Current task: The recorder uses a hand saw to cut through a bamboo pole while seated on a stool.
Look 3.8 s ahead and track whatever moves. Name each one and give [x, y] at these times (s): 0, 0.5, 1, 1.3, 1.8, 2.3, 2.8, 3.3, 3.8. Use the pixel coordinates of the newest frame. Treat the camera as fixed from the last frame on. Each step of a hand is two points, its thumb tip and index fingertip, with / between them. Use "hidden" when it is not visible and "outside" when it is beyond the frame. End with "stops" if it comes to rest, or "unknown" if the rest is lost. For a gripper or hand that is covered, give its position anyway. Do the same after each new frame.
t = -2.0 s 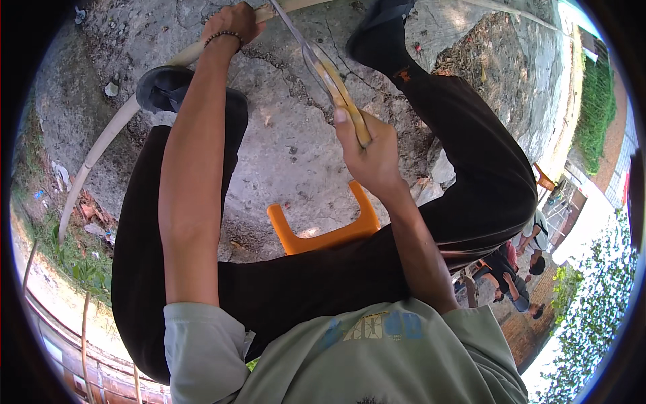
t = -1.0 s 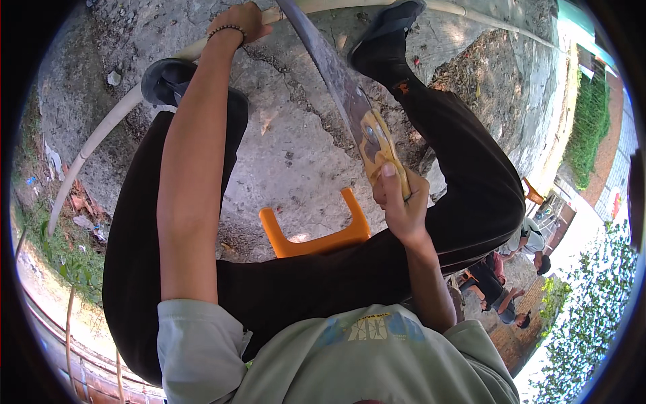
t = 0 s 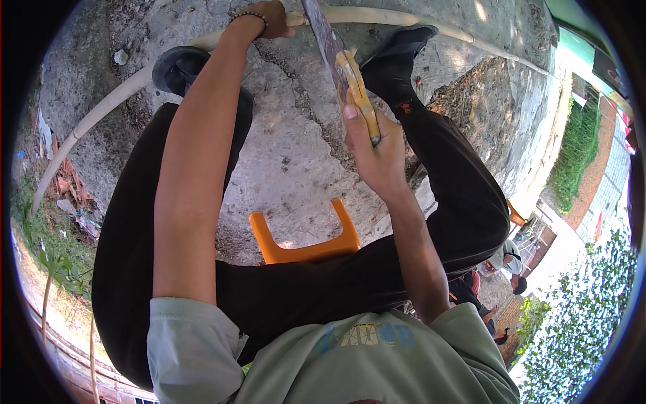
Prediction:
hand saw with yellow handle: [333, 56] [337, 61] [335, 56] [350, 106] [340, 81] [332, 41] [340, 76] [348, 111] [338, 85]
right hand: [353, 112]/[351, 138] [353, 123]/[353, 151] [352, 120]/[350, 142] [366, 172]/[358, 175] [364, 149]/[350, 159] [354, 109]/[348, 134] [362, 140]/[356, 166] [364, 181]/[356, 194] [360, 152]/[355, 172]

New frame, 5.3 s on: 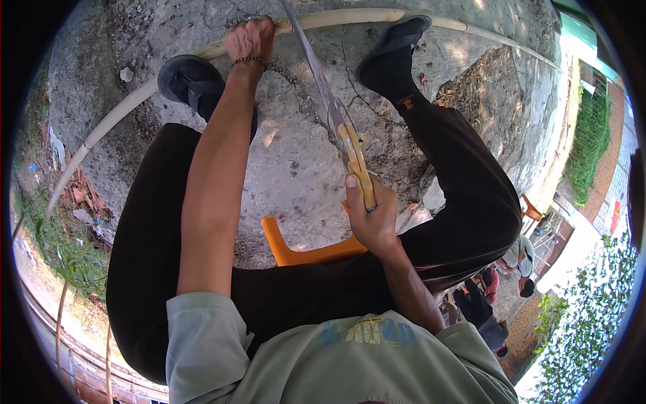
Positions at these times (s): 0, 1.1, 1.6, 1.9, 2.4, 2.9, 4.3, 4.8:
hand saw with yellow handle: [332, 106] [333, 101] [313, 51] [327, 86] [316, 111] [330, 118] [331, 102] [315, 101]
long bamboo pole: [333, 17] [328, 17] [332, 16] [330, 15] [317, 14] [328, 31] [330, 29] [315, 31]
left hand: [264, 26]/[259, 30] [270, 31]/[253, 24] [276, 31]/[261, 24] [267, 29]/[254, 24] [266, 28]/[253, 28] [267, 43]/[261, 38] [269, 44]/[256, 40] [263, 46]/[252, 43]
right hand: [342, 169]/[344, 185] [350, 155]/[350, 174] [328, 110]/[327, 128] [341, 151]/[338, 167] [334, 171]/[336, 188] [349, 186]/[351, 201] [350, 176]/[353, 188] [330, 161]/[333, 171]

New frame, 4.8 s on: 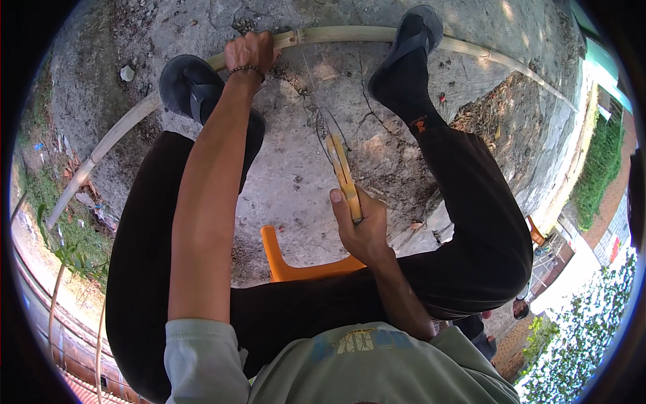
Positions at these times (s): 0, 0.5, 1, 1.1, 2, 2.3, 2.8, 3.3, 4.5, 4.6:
hand saw with yellow handle: [323, 119] [335, 114] [365, 98] [362, 101] [378, 101] [385, 103] [363, 102] [362, 108] [377, 113] [378, 116]
long bamboo pole: [333, 33] [345, 39] [367, 43] [362, 29] [374, 29] [379, 40] [356, 36] [354, 38] [369, 51] [370, 62]
left hand: [275, 46]/[263, 42] [278, 55]/[264, 40] [292, 60]/[279, 60] [292, 49]/[280, 42] [283, 17]/[281, 13] [285, 33]/[281, 33] [280, 31]/[278, 29] [278, 35]/[277, 31] [287, 66]/[274, 47] [285, 77]/[275, 57]
right hand: [333, 189]/[336, 197] [351, 194]/[346, 206] [389, 194]/[373, 206] [387, 195]/[373, 208] [405, 204]/[386, 215] [407, 193]/[387, 210] [390, 187]/[372, 202] [389, 191]/[372, 206] [398, 202]/[378, 213] [402, 205]/[382, 216]

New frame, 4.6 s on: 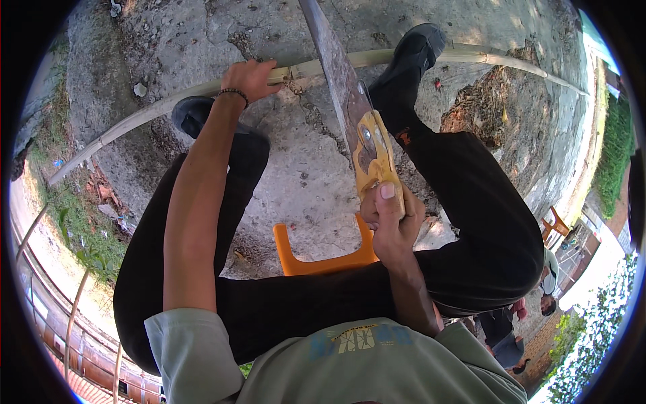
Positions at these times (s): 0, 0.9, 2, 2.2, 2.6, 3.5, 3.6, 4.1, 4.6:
hand saw with yellow handle: [349, 99] [351, 111] [336, 98] [325, 114] [327, 119] [324, 131] [313, 116] [314, 125] [324, 130]
long bamboo pole: [358, 59] [360, 35] [367, 28] [359, 34] [356, 39] [351, 39] [347, 43] [338, 36] [339, 33]
left hand: [280, 82]/[270, 65] [298, 58]/[287, 42] [300, 55]/[287, 46] [298, 50]/[284, 39] [290, 68]/[272, 70] [286, 63]/[271, 54] [283, 66]/[271, 57] [281, 69]/[262, 68] [276, 70]/[260, 67]
right hand: [382, 182]/[367, 197] [359, 182]/[357, 193] [350, 168]/[351, 178] [331, 186]/[342, 189] [336, 187]/[341, 191] [332, 192]/[334, 200] [327, 177]/[331, 185] [328, 184]/[329, 183] [340, 201]/[340, 207]

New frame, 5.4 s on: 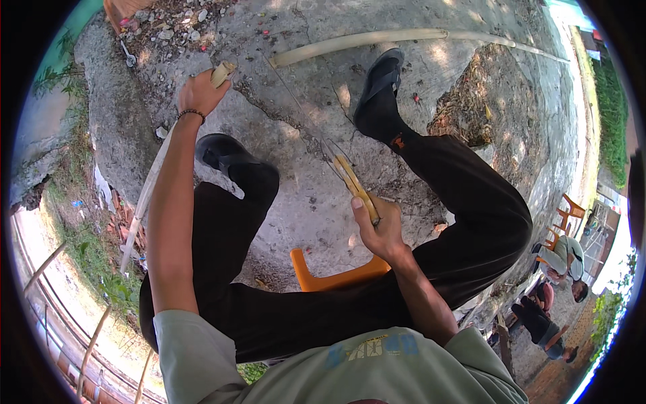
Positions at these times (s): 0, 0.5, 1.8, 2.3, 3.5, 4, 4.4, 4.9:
hand saw with yellow handle: [325, 146] [336, 160] [364, 211] [326, 201] [540, 248] [586, 126] [515, 75] [504, 82]
short bamboo piece: [153, 174] [86, 273] hidden hidden hidden [175, 172] [218, 130] [213, 126]
left hand: [227, 79]/[215, 75] [82, 202]/[83, 208] unknown
right hand: [354, 196]/[356, 205] [378, 226]/[377, 225] [381, 239]/[381, 231] [363, 233]/[367, 223] [515, 284]/[491, 267] [563, 227]/[539, 233] [538, 195]/[515, 207] [528, 180]/[508, 190]

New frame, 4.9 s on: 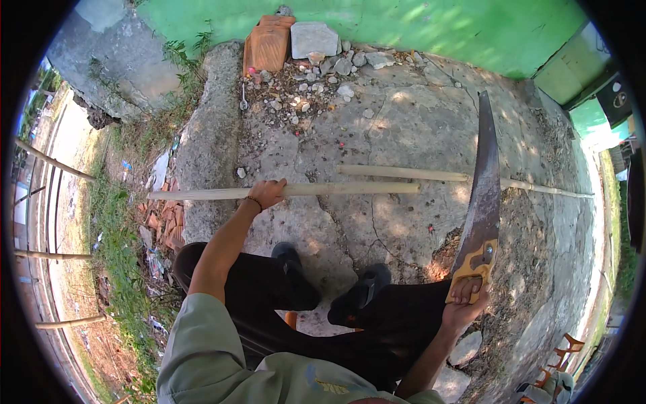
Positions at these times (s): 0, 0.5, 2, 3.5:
hand saw with yellow handle: [482, 210] [467, 201] [474, 201] [472, 219]
long bamboo pole: [464, 178] [464, 178] [464, 178] [431, 195]
short bamboo piece: [288, 190] [214, 13] [273, 57] [273, 57]
left hand: [281, 194]/[281, 177] outside [365, 157]/[370, 140] [299, 180]/[305, 170]
right hand: [492, 284]/[474, 291] [483, 271]/[467, 280] [486, 276]/[467, 284] [475, 280]/[460, 289]

